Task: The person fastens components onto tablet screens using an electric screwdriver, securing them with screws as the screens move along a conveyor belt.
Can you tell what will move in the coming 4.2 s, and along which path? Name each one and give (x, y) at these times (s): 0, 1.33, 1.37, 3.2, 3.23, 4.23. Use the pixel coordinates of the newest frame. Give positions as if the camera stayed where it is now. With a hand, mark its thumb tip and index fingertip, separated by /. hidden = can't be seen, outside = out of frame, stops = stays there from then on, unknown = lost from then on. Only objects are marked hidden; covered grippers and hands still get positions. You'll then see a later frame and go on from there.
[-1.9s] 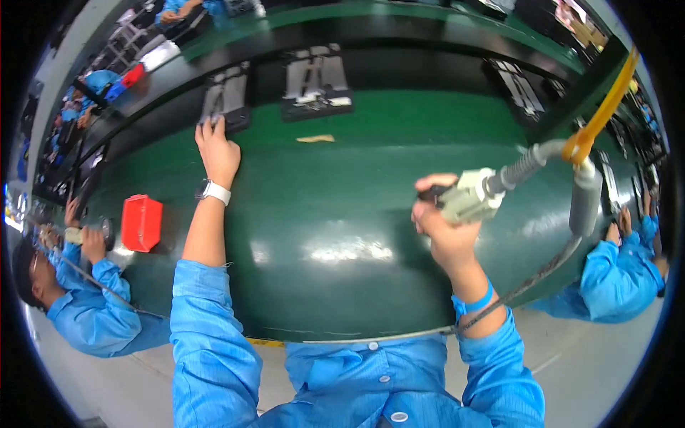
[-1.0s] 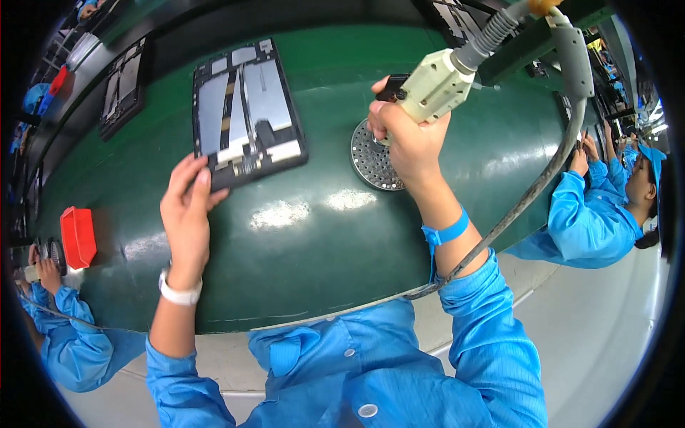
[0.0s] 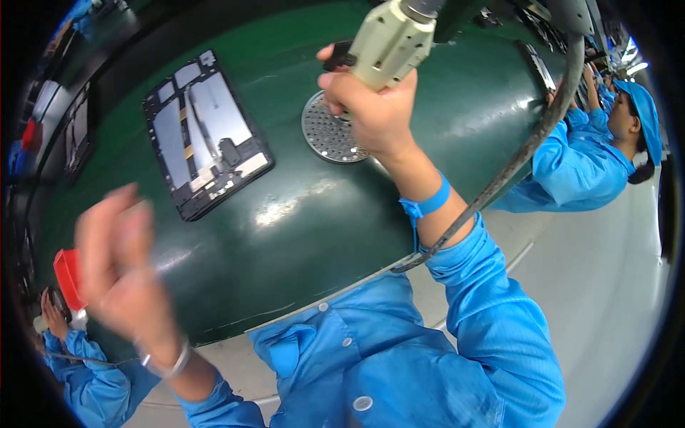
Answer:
cream electric screwdriver: (387, 45) (395, 74) (394, 74) (379, 34) (377, 32) (262, 79)
tablet screen assembly: (205, 134) (195, 129) (196, 130) (192, 131) (191, 132) (181, 140)
left hand: (119, 225)/(107, 207) (253, 177)/(250, 163) (254, 179)/(251, 165) (256, 179)/(252, 166) (255, 180)/(251, 167) (210, 166)/(209, 155)
right hand: (325, 76)/(321, 54) (323, 101)/(321, 72) (322, 106)/(319, 75) (328, 52)/(329, 39) (326, 52)/(327, 40) (212, 135)/(207, 112)

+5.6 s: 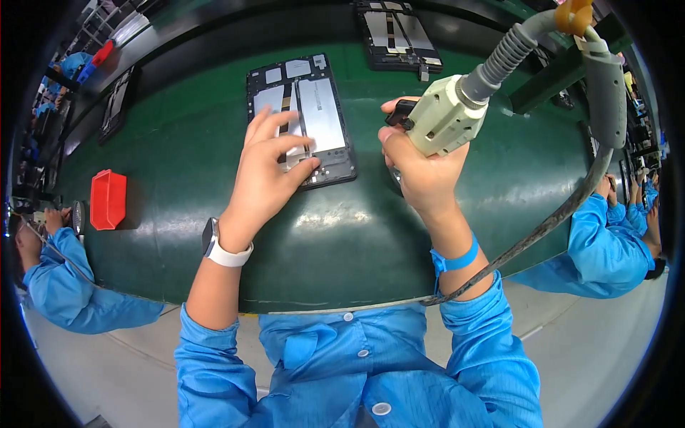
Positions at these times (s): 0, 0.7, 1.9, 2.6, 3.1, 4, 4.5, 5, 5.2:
cream electric screwdriver: (444, 116) (440, 113) (439, 109) (440, 111) (452, 110) (455, 121) (482, 99) (466, 105) (464, 108)
tablet screen assembly: (300, 120) (296, 122) (293, 119) (294, 122) (291, 119) (184, 67) stops
tablet screen assembly: (396, 37) (396, 37) (396, 37) (396, 37) (396, 37) (396, 37) (315, 49) (313, 130) (313, 135)
left hand: (307, 162)/(306, 138) (310, 166)/(310, 160) (311, 165)/(311, 160) (310, 166)/(311, 160) (310, 186)/(300, 156) (323, 80)/(305, 50) (281, 77)/(283, 74) (295, 221)/(308, 206) (326, 232)/(342, 220)
right hand: (385, 129)/(392, 104) (381, 131)/(387, 106) (380, 131)/(389, 102) (380, 131)/(388, 103) (391, 128)/(405, 97) (401, 128)/(418, 102) (431, 108)/(435, 92) (419, 118)/(419, 101) (417, 121)/(418, 103)

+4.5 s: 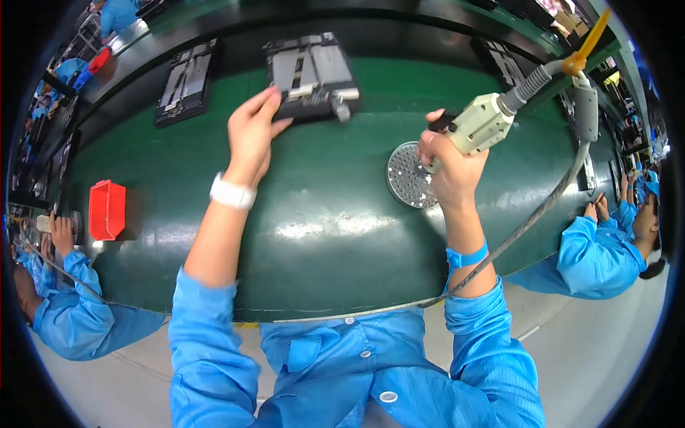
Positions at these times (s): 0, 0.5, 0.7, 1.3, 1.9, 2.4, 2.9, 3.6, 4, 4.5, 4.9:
cream electric screwdriver: (478, 125) (462, 130) (460, 134) (476, 137) (469, 163) (443, 172) (471, 153) (484, 129) (481, 130) (419, 170) (406, 165)
tablet screen assembly: (312, 77) (311, 167) (311, 167) (322, 170) (310, 174) (302, 173) (302, 175) (308, 175) (306, 181) (289, 175) (289, 170)
left hand: (276, 96)/(278, 91) (293, 243)/(305, 230) (323, 253)/(339, 242) (348, 223)/(351, 209) (347, 228)/(347, 218) (345, 230)/(345, 218) (341, 233)/(343, 218) (335, 235)/(334, 213) (334, 233)/(324, 203) (338, 227)/(329, 199) (336, 219)/(332, 198)
right hand: (427, 134)/(431, 116) (415, 143)/(416, 125) (413, 146)/(414, 128) (426, 149)/(427, 126) (402, 180)/(401, 148) (372, 194)/(372, 167) (404, 169)/(405, 142) (437, 131)/(438, 120) (432, 134)/(433, 122) (350, 190)/(348, 161) (341, 189)/(342, 164)

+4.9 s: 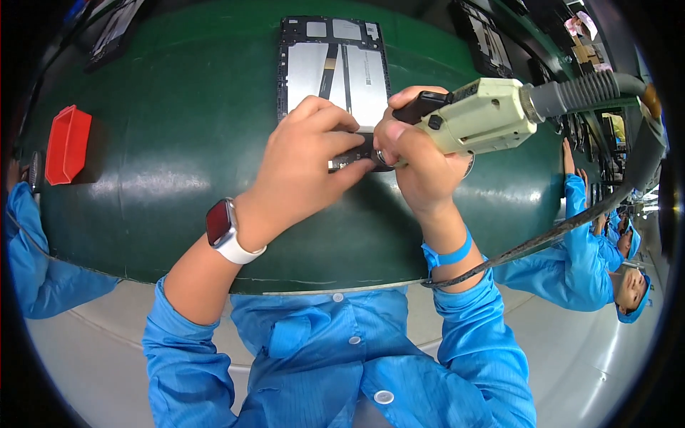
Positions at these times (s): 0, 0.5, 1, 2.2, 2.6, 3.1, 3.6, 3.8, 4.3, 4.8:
cream electric screwdriver: (477, 118) (508, 128) (514, 133) (517, 132) (519, 127) (521, 125) (513, 125) (510, 124) (510, 123) (515, 119)
tablet screen assembly: (334, 90) (356, 100) (371, 109) (364, 104) (362, 101) (373, 93) (377, 93) (380, 92) (379, 93) (370, 88)
left hand: (359, 165)/(362, 139) (358, 150)/(360, 135) (356, 147)/(357, 140) (353, 147)/(352, 141) (349, 144)/(350, 139) (347, 162)/(351, 150) (344, 165)/(350, 153) (346, 167)/(352, 155) (345, 175)/(354, 156) (337, 173)/(349, 155)
right hand: (393, 127)/(401, 99) (436, 122)/(435, 94) (446, 124)/(450, 98) (447, 122)/(451, 92) (444, 118)/(449, 89) (444, 118)/(451, 87) (435, 119)/(449, 87) (432, 120)/(452, 89) (432, 121)/(448, 90) (434, 113)/(449, 84)

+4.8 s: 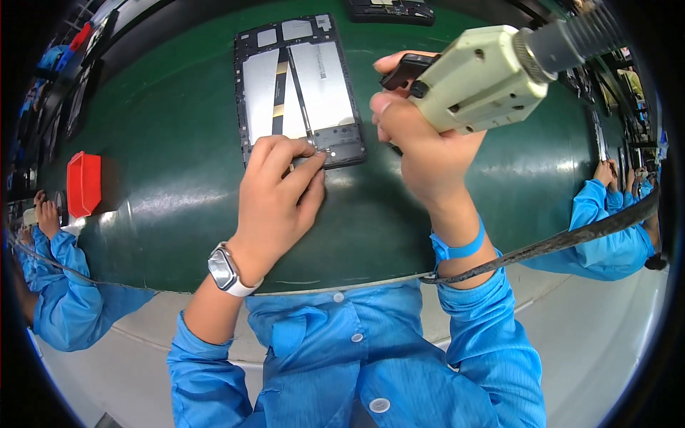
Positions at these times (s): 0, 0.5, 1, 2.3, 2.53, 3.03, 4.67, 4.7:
cream electric screwdriver: (478, 82) (512, 94) (510, 83) (480, 116) (485, 118) (502, 109) (505, 94) (506, 96)
tablet screen assembly: (298, 94) (282, 78) (276, 69) (221, 37) (216, 20) (189, 18) stops
tablet screen assembly: (390, 10) (390, 10) (390, 10) (390, 10) (390, 10) (390, 10) (313, 13) (315, 17)
left hand: (313, 177)/(319, 158) (319, 186)/(322, 160) (300, 178)/(299, 160) (235, 91)/(230, 77) (244, 61)/(238, 45) unknown
right hand: (379, 100)/(386, 64) (425, 92)/(427, 55) (436, 90)/(447, 53) (435, 120)/(448, 96) (439, 120)/(453, 98) (453, 104)/(466, 86) (464, 95)/(467, 81) (464, 96)/(468, 81)

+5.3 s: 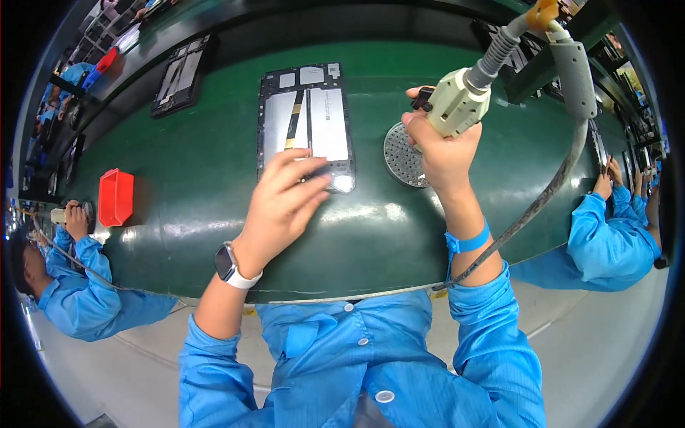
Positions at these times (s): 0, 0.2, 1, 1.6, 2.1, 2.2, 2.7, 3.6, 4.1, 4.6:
cream electric screwdriver: (458, 102) (455, 105) (446, 120) (424, 128) (494, 107) (480, 103) (453, 106) (384, 119) (382, 132) (420, 118)
tablet screen assembly: (305, 126) (309, 127) (294, 133) (290, 133) (297, 130) (292, 130) (292, 129) (270, 133) (280, 125) (293, 125)
left hand: (312, 188)/(315, 169) (335, 193)/(338, 178) (340, 194)/(340, 183) (343, 196)/(343, 185) (337, 198)/(340, 185) (336, 198)/(338, 186) (335, 198)/(337, 186) (310, 165)/(310, 160) (324, 203)/(326, 181) (318, 198)/(319, 182)
right hand: (410, 117)/(415, 93) (407, 118)/(416, 95) (375, 141)/(375, 113) (357, 155)/(355, 127) (436, 110)/(437, 91) (429, 109)/(429, 92) unknown

